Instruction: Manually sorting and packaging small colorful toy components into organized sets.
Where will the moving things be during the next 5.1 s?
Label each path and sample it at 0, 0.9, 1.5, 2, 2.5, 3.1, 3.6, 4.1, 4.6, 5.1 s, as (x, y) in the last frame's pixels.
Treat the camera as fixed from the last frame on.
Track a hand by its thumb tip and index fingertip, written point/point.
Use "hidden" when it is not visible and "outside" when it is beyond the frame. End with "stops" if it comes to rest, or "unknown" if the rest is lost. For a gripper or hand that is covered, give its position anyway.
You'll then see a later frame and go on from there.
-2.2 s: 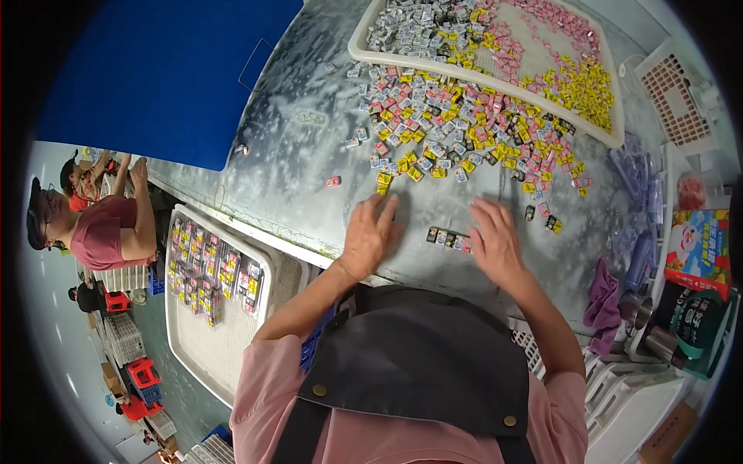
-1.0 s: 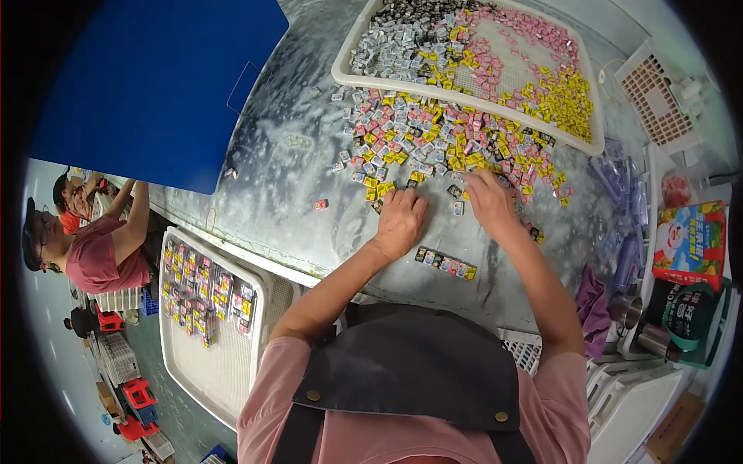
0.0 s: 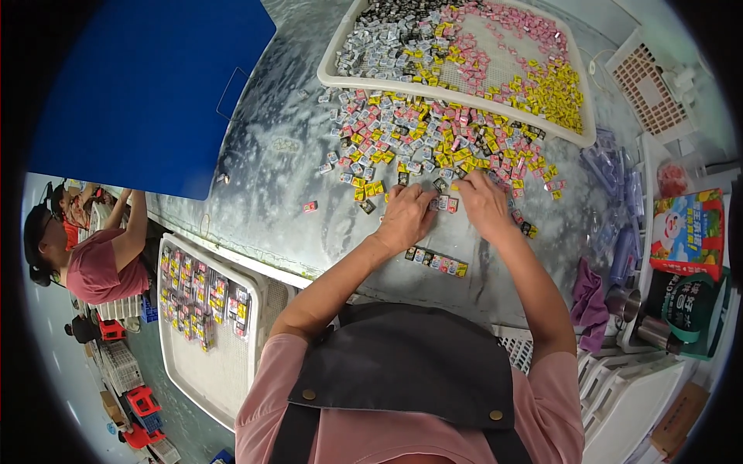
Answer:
clear blister pack of colorful erasers: (437, 260) (437, 260) (437, 260) (437, 260) (437, 262) (442, 261) (446, 261) (343, 272) (234, 352) (236, 308)
short row of three erasers: (445, 204) (449, 207) (446, 207) (443, 246) (442, 252) (441, 250) (447, 252) (338, 263) (228, 347) (230, 301)
left hand: (431, 213)/(436, 194) (439, 212)/(443, 197) (436, 211)/(444, 200) (436, 254)/(438, 246) (426, 259)/(442, 240) (421, 269)/(427, 241) (410, 252)/(409, 247) (309, 282)/(311, 283) (234, 364)/(239, 363) (228, 322)/(235, 321)
right hand: (465, 194)/(461, 183) (462, 216)/(460, 198) (452, 214)/(455, 205) (446, 256)/(448, 244) (448, 273)/(447, 255) (468, 270)/(475, 248) (477, 270)/(475, 267) (384, 251)/(387, 251) (239, 331)/(243, 327) (256, 278)/(261, 274)

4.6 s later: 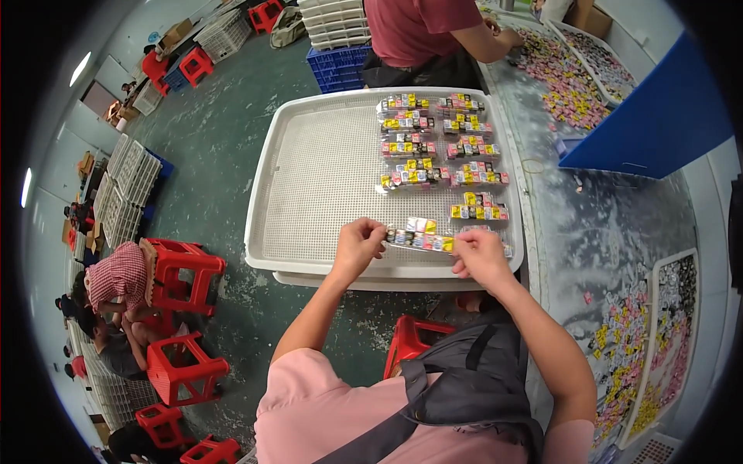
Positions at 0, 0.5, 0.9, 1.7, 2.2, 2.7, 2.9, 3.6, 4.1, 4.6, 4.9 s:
clear blister pack of colorful erasers: (418, 237) (496, 244) (563, 264) stops
short row of three erasers: (421, 226) (502, 235) (566, 256) stops
left hand: (384, 228)/(384, 232) (462, 227)/(461, 232) (542, 249)/(537, 246) (443, 182)/(448, 168) (422, 193)/(426, 168) (415, 195)/(407, 156) (399, 195)/(380, 151) (473, 215)/(483, 179) (584, 321)/(603, 300) (587, 353)/(603, 340) (586, 350)/(601, 338)
right hand: (454, 242)/(453, 242) (526, 258)/(524, 259) (581, 273)/(580, 274) (578, 292)/(579, 286) (578, 295)/(578, 288) (576, 294)/(575, 288) (576, 296)/(576, 289) (560, 344)/(569, 334) (577, 416)/(588, 415) outside outside

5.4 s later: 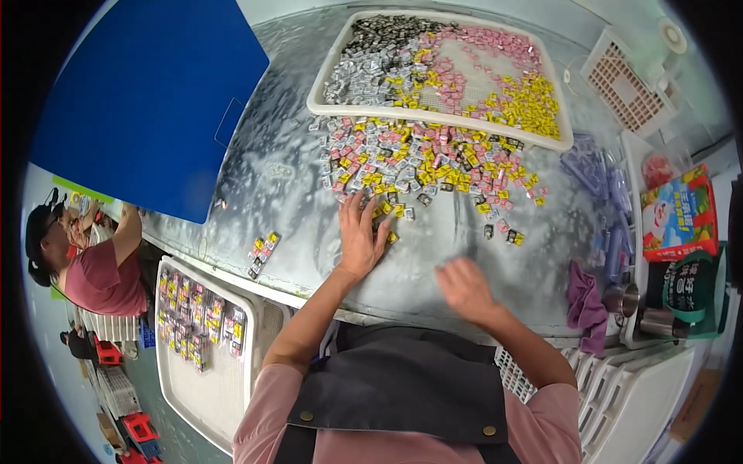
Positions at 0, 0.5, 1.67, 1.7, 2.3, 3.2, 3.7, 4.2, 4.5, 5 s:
clear plastic blister shell: (447, 269) (408, 277) stops
left hand: (386, 224)/(374, 200) (420, 232)/(421, 205) (426, 247)/(428, 223) (433, 235)/(434, 210) (407, 226)/(410, 202) (425, 241)/(424, 223) (410, 240)/(410, 216) (413, 236)/(413, 215) (411, 216)/(409, 199) (387, 192)/(384, 190)
right hand: (448, 278)/(443, 270) (434, 223)/(429, 198) (448, 219)/(445, 208) (445, 212)/(442, 201) (449, 209)/(454, 205) (445, 226)/(435, 218) (440, 250)/(441, 237) (449, 229)/(442, 214) (444, 233)/(441, 214) (455, 208)/(456, 198)

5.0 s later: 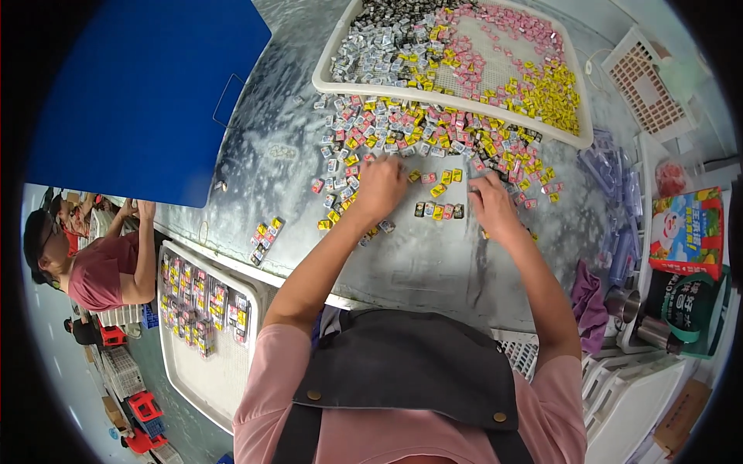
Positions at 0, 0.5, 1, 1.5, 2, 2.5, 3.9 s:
long row of colorful erasers: (439, 211) (435, 211) (443, 210) (442, 211) (442, 211) (440, 211) (425, 279)
left hand: (400, 174)/(398, 172) (401, 210)/(406, 196) (405, 217)/(412, 198) (405, 228)/(409, 203) (420, 221)/(423, 197) (426, 221)/(433, 202) (407, 288)/(417, 269)
right hand: (470, 195)/(472, 185) (440, 189)/(445, 180) (472, 217)/(470, 202) (492, 229)/(496, 211) (465, 223)/(466, 198) (447, 223)/(448, 205) (439, 288)/(436, 273)

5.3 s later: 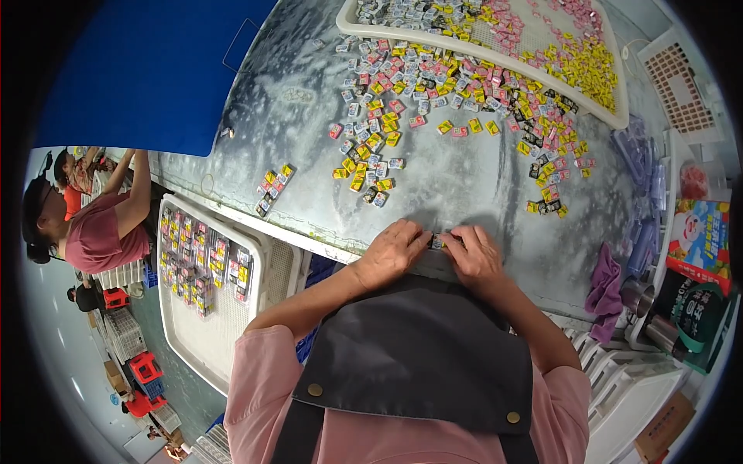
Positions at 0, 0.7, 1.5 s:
clear plastic blister shell: (437, 246) (431, 242) (426, 232)
left hand: (420, 250)/(429, 234) (411, 256)/(427, 238) (397, 210)/(375, 171)
right hand: (449, 252)/(446, 236) (444, 266)/(439, 236) (435, 222)/(427, 193)

